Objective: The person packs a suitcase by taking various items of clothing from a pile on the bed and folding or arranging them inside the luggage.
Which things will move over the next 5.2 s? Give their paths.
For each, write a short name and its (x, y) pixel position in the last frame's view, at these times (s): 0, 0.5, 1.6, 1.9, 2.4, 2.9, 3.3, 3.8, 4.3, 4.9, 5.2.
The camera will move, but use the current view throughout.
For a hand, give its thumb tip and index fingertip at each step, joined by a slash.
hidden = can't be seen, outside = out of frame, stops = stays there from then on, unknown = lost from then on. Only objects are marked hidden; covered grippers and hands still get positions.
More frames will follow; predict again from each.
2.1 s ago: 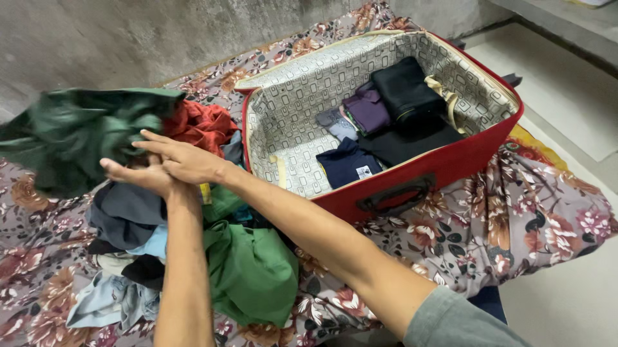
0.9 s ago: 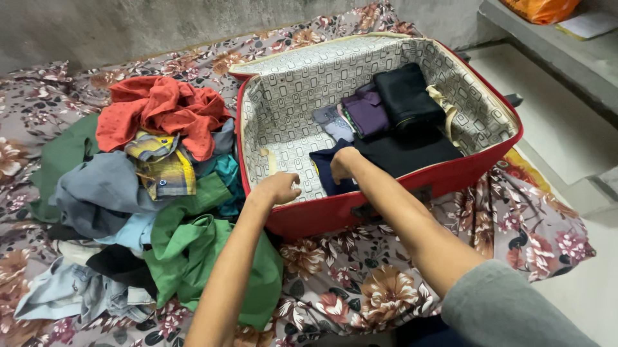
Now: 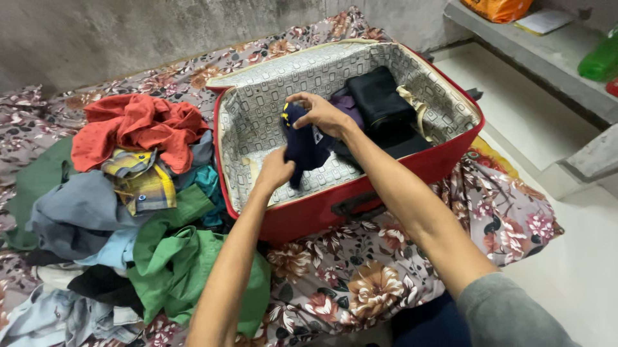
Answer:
navy blue T-shirt: (305, 143) (304, 140) (306, 154) (300, 156) (301, 140) (317, 128) (302, 135) (304, 137) (285, 132) (300, 149) (310, 148)
left hand: (293, 160)/(292, 149) (263, 133)/(263, 129) (291, 128)/(283, 108) (297, 141)/(300, 106) (239, 140)/(239, 124) (250, 132)/(249, 114) (263, 123)/(267, 130) (280, 151)/(283, 143) (268, 141)/(223, 118) (271, 135)/(241, 124) (305, 162)/(290, 133)
right hand: (297, 126)/(288, 104) (307, 104)/(326, 115) (306, 132)/(304, 108) (302, 156)/(302, 121) (326, 122)/(327, 103) (344, 90)/(338, 75) (333, 92)/(348, 87) (337, 86)/(345, 97) (318, 114)/(309, 110) (306, 114)/(298, 120) (299, 116)/(291, 116)

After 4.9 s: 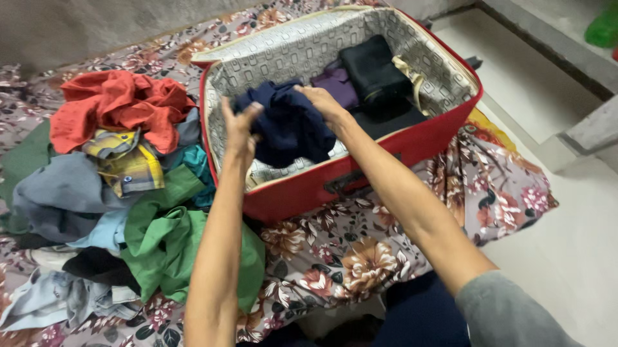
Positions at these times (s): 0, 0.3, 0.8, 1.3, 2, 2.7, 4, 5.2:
navy blue T-shirt: (288, 123) (296, 123) (299, 136) (262, 127) (277, 121) (267, 123) (268, 114) outside
left hand: (258, 111)/(227, 100) (296, 139)/(279, 108) (295, 130)/(268, 106) (228, 100)/(244, 100) (244, 108)/(246, 108) (241, 123)/(207, 96) (243, 94)/(222, 58) outside
right hand: (295, 88)/(288, 95) (287, 90)/(280, 90) (292, 106)/(290, 103) (286, 128)/(280, 126) (317, 80)/(318, 82) (322, 83)/(328, 88) (288, 64)/(286, 61) (14, 89)/(26, 87)

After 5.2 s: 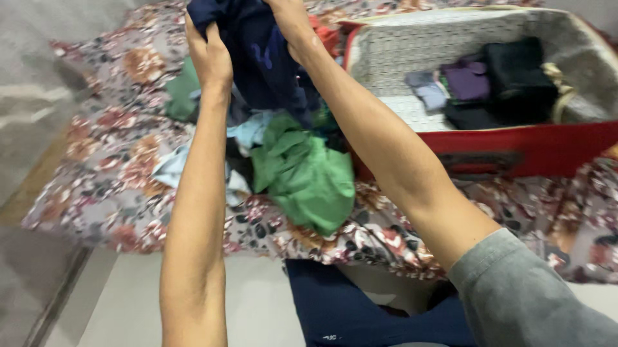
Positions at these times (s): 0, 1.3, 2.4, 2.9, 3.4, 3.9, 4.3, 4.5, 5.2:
navy blue T-shirt: (259, 53) (250, 110) (282, 187) stops
black track pants with yellow stripes: (519, 75) (519, 75) (519, 75) (505, 71) (484, 75) (462, 73) (429, 99) (412, 91) (425, 105)
left hand: (211, 19)/(202, 5) (242, 140)/(228, 117) (452, 109)/(443, 105) (500, 89)/(476, 55) (471, 91)/(453, 82) (397, 68)/(398, 56) (384, 57)/(381, 58) (399, 58)/(412, 55) (433, 81)/(429, 85)
right hand: outside (278, 86)/(286, 80) (520, 112)/(510, 105) (542, 11)/(530, 14) (517, 20)/(515, 6) (548, 18)/(553, 9) (480, 78)/(499, 54) (431, 105)/(432, 93) (434, 75)/(450, 53)

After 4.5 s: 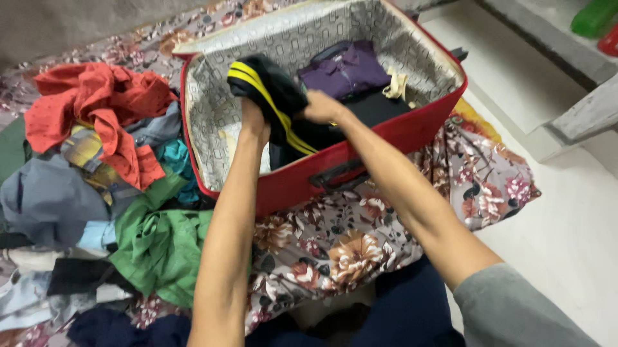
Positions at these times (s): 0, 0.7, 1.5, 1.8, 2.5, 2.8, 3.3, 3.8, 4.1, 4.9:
black track pants with yellow stripes: (278, 104) (295, 116) (299, 108) (272, 103) (280, 91) (263, 103) (293, 119) (274, 115) (270, 117) (253, 69)
left hand: (243, 80)/(258, 71) (287, 94)/(287, 97) (237, 99)/(240, 98) (251, 75)/(252, 66) (293, 117)/(279, 96) (244, 86)/(249, 100) (274, 108)/(258, 125) (249, 103)/(219, 91) (262, 121)/(210, 90) (224, 60)/(217, 42)
right hand: (299, 115)/(296, 101) (288, 87)/(295, 59) (350, 47)/(361, 42) (286, 139)/(275, 103) (287, 52)/(275, 61) (287, 117)/(287, 91) (302, 79)/(294, 74) (289, 106)/(302, 83) (287, 112)/(283, 102) (304, 59)/(284, 90)

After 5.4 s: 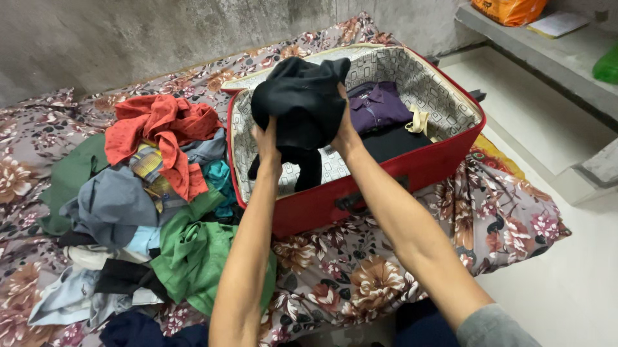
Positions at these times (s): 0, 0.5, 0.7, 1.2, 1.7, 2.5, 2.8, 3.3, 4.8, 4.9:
black track pants with yellow stripes: (299, 104) (283, 110) (266, 105) (158, 101) outside (118, 230) (118, 239) (149, 250) stops
left hand: (270, 113)/(265, 114) (252, 122)/(264, 111) (238, 115)/(250, 104) (128, 105)/(141, 86) outside (129, 242)/(105, 228) (149, 249)/(127, 233) (108, 279)/(99, 264) (322, 165)/(317, 162) (321, 165)/(317, 163)
right hand: (334, 84)/(309, 82) (316, 82)/(296, 86) (301, 76)/(279, 82) (200, 46)/(172, 51) (39, 78)/outside (134, 212)/(127, 184) (140, 223)/(125, 193) (200, 171)/(200, 157) (388, 142)/(372, 136) (383, 141)/(368, 136)

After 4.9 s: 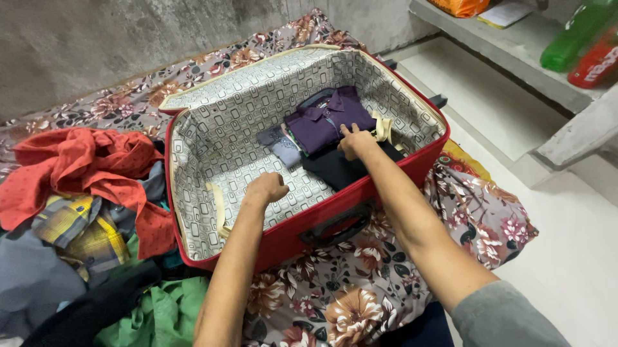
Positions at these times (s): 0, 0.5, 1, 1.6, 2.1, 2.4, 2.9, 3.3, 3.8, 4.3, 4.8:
purple button-up shirt: (328, 120) (325, 113) (289, 144) (275, 171) (280, 176) (279, 176) (292, 160) (291, 164) (267, 143) (272, 130) (262, 140)
left hand: (285, 190)/(281, 187) (283, 186)/(279, 184) (270, 148)/(267, 158) (263, 163)/(263, 163) (240, 171)/(233, 161) (244, 164)/(240, 153) (275, 167)/(262, 149) (253, 158)/(259, 147) (257, 154)/(216, 131) (263, 162)/(255, 160) (213, 127)/(186, 106)
right hand: (352, 155)/(336, 149) (326, 137)/(321, 133) (314, 101)/(309, 98) (284, 177)/(281, 153) (314, 140)/(315, 133) (302, 151)/(315, 129) (312, 128)/(308, 132) (292, 139)/(300, 121) (297, 132)/(301, 130) (271, 109)/(263, 90) (287, 124)/(283, 117)

